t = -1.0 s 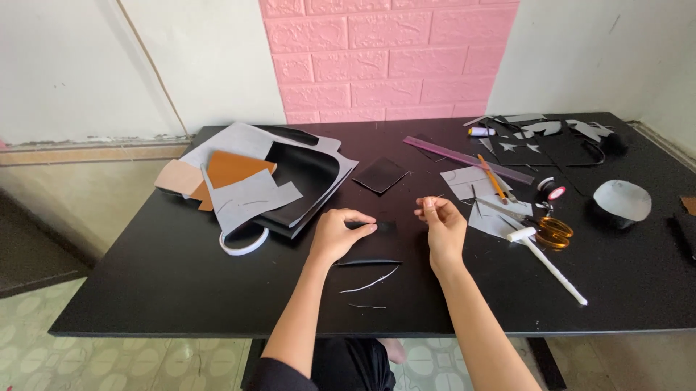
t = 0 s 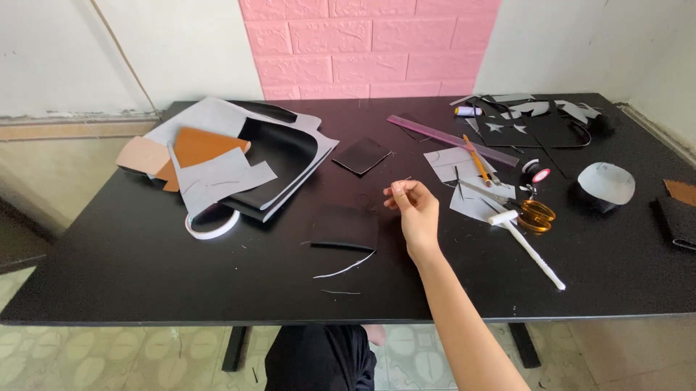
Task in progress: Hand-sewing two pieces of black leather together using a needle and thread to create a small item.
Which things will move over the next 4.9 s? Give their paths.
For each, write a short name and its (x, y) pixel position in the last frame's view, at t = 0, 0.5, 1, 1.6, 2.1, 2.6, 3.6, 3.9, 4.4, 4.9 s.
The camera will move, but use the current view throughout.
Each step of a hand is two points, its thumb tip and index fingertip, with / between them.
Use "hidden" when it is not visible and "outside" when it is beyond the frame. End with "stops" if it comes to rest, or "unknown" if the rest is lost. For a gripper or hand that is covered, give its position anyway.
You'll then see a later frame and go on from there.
black leather pouch: (345, 228) (345, 228) (345, 228) (346, 223) (342, 226) (339, 230) (339, 230) (339, 230) (332, 217) (336, 221)
sewing needle with black thread: (403, 181) (400, 180) (393, 184) (385, 142) (377, 97) (379, 141) (382, 206) (382, 206) (382, 206) (389, 201)
right hand: (396, 183)/(391, 189) (394, 182)/(388, 188) (387, 187)/(382, 190) (384, 164)/(382, 171) (377, 96)/(373, 101) (385, 161)/(385, 166) (255, 372)/(249, 343) (409, 212)/(403, 198) (387, 198)/(375, 194) (395, 203)/(396, 202)

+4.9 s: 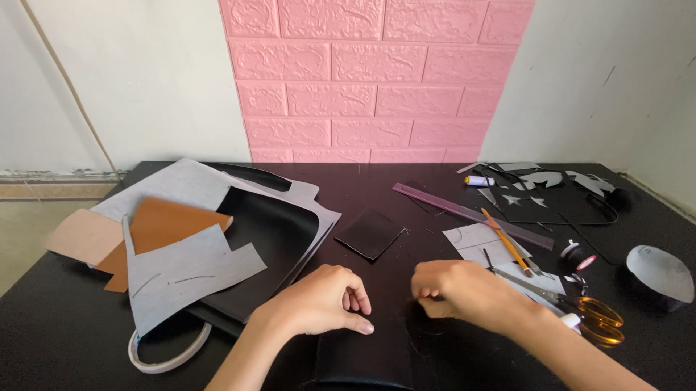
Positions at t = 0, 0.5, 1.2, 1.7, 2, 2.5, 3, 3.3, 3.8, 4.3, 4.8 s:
black leather pouch: (364, 350) (364, 351) (364, 352) (362, 353) (364, 353) (371, 349) (374, 351) (374, 351) (374, 351) (374, 351) (384, 326)
sewing needle with black thread: (416, 299) (444, 267) (423, 264) (409, 234) (409, 233) (405, 229) (400, 224) (389, 230) (373, 228) (385, 236) (452, 154)
left hand: (370, 334)/(365, 320) (371, 333)/(366, 323) (372, 334)/(371, 322) (370, 334)/(371, 322) (371, 334)/(371, 322) (373, 328)/(374, 310) (371, 240)/(387, 243) (385, 250)/(391, 250) (384, 246)/(388, 250) (395, 260)/(394, 261) (400, 300)/(391, 294)
right hand: (426, 303)/(430, 304) (452, 261)/(455, 267) (441, 261)/(436, 271) (429, 256)/(432, 265) (437, 257)/(429, 261) (494, 196)/(475, 206) (408, 237)/(409, 241) (398, 243)/(395, 248) (396, 220)/(394, 225) (380, 244)/(380, 244) (448, 156)/(447, 158)

